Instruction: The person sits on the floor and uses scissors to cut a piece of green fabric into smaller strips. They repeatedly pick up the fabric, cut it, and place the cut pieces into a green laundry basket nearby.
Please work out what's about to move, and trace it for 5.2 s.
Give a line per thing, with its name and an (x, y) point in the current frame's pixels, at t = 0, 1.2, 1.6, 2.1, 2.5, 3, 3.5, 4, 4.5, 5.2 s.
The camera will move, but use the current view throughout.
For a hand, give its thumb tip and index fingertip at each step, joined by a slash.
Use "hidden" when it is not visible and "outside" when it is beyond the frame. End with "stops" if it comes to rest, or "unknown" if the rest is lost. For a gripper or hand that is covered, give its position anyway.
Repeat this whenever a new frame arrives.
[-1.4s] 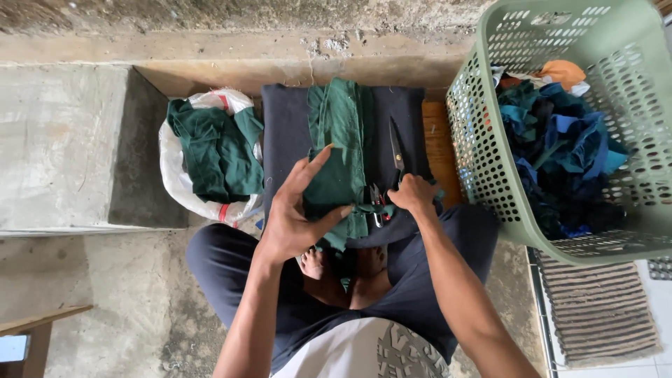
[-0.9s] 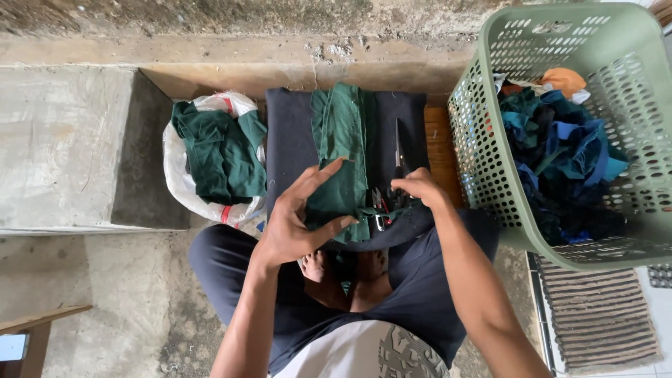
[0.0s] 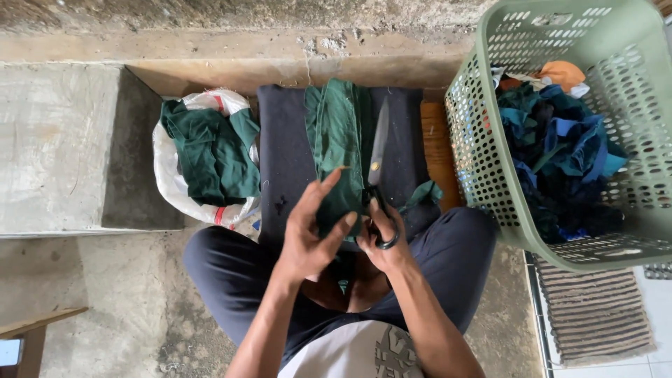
large black-handled scissors: (375, 170) (378, 156) (390, 174) (400, 175) (432, 228) (423, 257) (413, 241) stops
wide green fabric strip: (338, 210) (342, 219) (346, 219) (348, 223) (338, 207) (345, 199) stops
left hand: (351, 218)/(337, 172) (339, 231)/(343, 207) (350, 229)/(353, 188) (361, 234)/(365, 188) (351, 227)/(356, 172) (357, 221)/(365, 165) (363, 219)/(372, 166) (367, 221)/(377, 168) stops
right hand: (370, 202)/(363, 219) (355, 200)/(377, 201) (357, 230)/(382, 220) (371, 236)/(393, 221) (422, 261)/(426, 261) (433, 302)/(438, 283) (425, 295)/(435, 277) (423, 293)/(431, 275) (423, 292)/(430, 275) (420, 293)/(423, 273)

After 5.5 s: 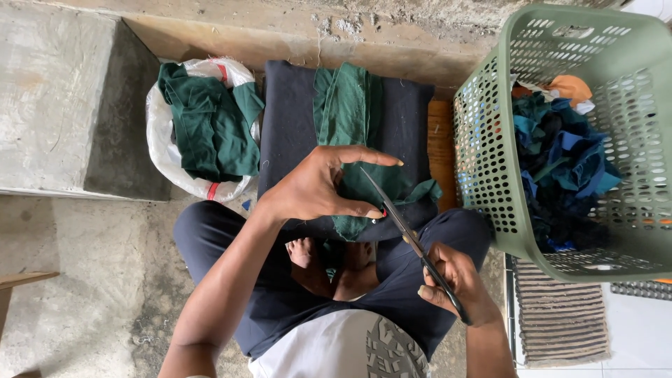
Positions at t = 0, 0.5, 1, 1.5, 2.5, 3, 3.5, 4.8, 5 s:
large black-handled scissors: (411, 237) (410, 237) (409, 237) (409, 236) (409, 239) (431, 188) (400, 146) (398, 160) (398, 160)
wide green fabric strip: (359, 193) (358, 194) (357, 193) (356, 195) (352, 198) (345, 203) (345, 213) (356, 239) (358, 242)
narrow green fabric strip: hidden hidden hidden hidden (391, 179) (371, 183) (372, 188) (377, 198) (368, 202)
left hand: (381, 216)/(398, 164) (382, 218)/(400, 165) (382, 218)/(399, 166) (380, 221)/(400, 167) (377, 225)/(397, 166) (367, 224)/(385, 158) (365, 232)/(376, 166) (359, 198)/(373, 175) (360, 208)/(366, 187)
right hand: (415, 288)/(429, 277) (416, 287)/(437, 280) (414, 286)/(442, 281) (413, 286)/(440, 281) (416, 292)/(434, 279) (427, 223)/(427, 234) (398, 169)/(403, 171) (348, 211)/(346, 212) (353, 215)/(348, 217)

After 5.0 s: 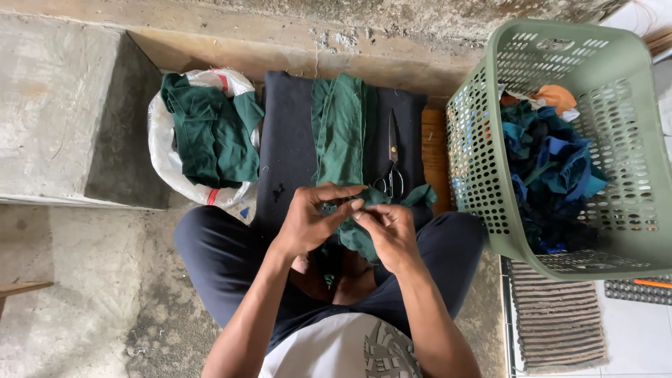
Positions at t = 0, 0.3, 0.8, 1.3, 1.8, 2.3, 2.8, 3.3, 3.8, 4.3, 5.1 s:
wide green fabric strip: (358, 235) (357, 236) (374, 229) (374, 229) (374, 229) (374, 229) (373, 218) (392, 203) (404, 147) (372, 125) (347, 146)
narrow green fabric strip: (368, 198) (364, 195) (372, 177) (366, 111) (304, 128) (356, 158) (342, 264) (339, 269) (336, 275) (336, 275) hidden
left hand: (359, 205)/(365, 185) (352, 201)/(357, 185) (359, 202)/(363, 168) (322, 92)/(326, 66) (59, 91)/(90, 117) (342, 166)/(359, 166) (348, 276)/(342, 264) (361, 259)/(350, 230) (400, 178)/(360, 187) (363, 174)/(324, 165) (349, 186)/(347, 199)
right hand: (352, 213)/(348, 215) (353, 211)/(347, 212) (409, 177)/(409, 173) (382, 168)/(380, 175) (451, 140)/(451, 133) (368, 157)/(359, 124) (389, 194)/(411, 180) (392, 176)/(401, 178) (421, 84)/(441, 120) (376, 39)/(395, 15) (346, 67)/(353, 61)

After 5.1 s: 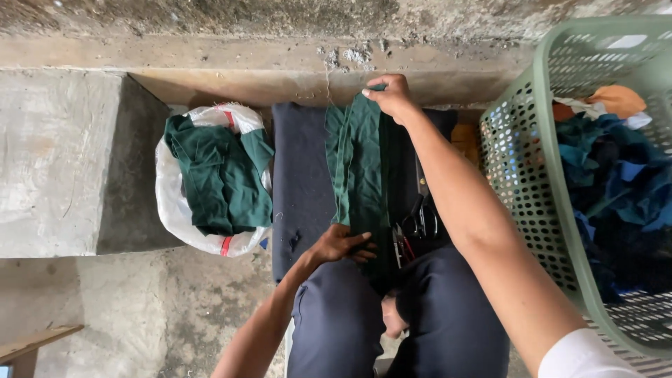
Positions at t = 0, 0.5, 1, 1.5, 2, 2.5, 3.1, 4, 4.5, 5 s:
wide green fabric strip: (368, 178) (366, 190) (389, 196) stops
tapered green fabric piece: hidden hidden hidden hidden hidden hidden (648, 195) outside outside outside
blue fabric scrap: (638, 187) (638, 187) (638, 187) (638, 187) (638, 187) (662, 187) (657, 212) stops
left hand: (374, 233)/(372, 246) (356, 245)/(370, 256) (324, 275)/(342, 269) (307, 234)/(325, 235) (399, 254)/(400, 228) (405, 266)/(403, 239) (403, 276)/(399, 247) outside outside outside
right hand: (361, 89)/(369, 81) (379, 94)/(389, 82) (416, 142)/(418, 136) (587, 180)/(596, 173) (626, 211)/(667, 196) (648, 194)/(670, 221) outside outside outside (601, 197)/(625, 170)

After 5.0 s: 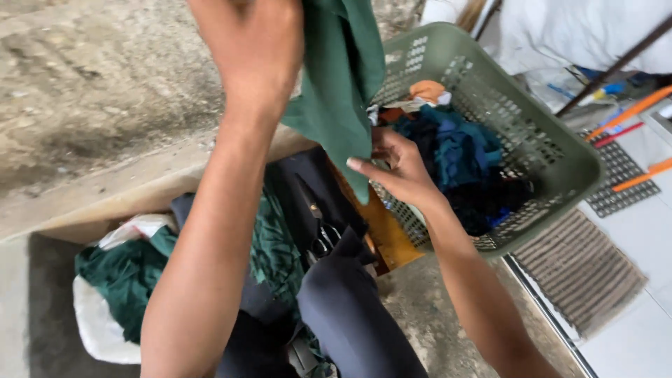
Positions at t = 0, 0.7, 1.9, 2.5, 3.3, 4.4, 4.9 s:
tapered green fabric piece: (338, 84) (223, 194) (223, 229) (196, 223) (227, 212) (213, 229) (208, 227)
left hand: (316, 8)/(314, 34) (179, 182)/(167, 168) (192, 204)/(213, 205) (223, 227)/(212, 203) (203, 215)/(208, 215) (150, 265)/(156, 222) (179, 248)/(177, 204)
right hand: (350, 162)/(353, 140) (234, 160)/(247, 164) (233, 182)/(241, 194) (237, 260)/(225, 237) (282, 178)/(272, 176) (289, 184)/(292, 187) (237, 249)/(232, 206)

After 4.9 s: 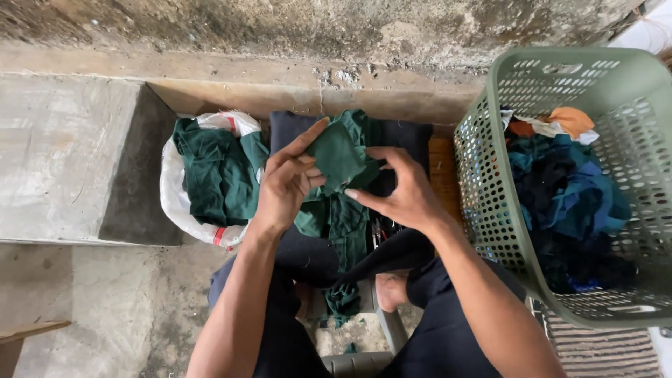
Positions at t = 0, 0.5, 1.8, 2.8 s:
tapered green fabric piece: (338, 160) (360, 175) (348, 164) (347, 168)
left hand: (311, 167)/(323, 124) (340, 185)/(351, 164) (359, 139)/(351, 143) (339, 142)/(328, 134)
right hand: (350, 192)/(365, 150) (401, 155)/(390, 138) (370, 171)/(363, 162) (397, 162)/(393, 162)

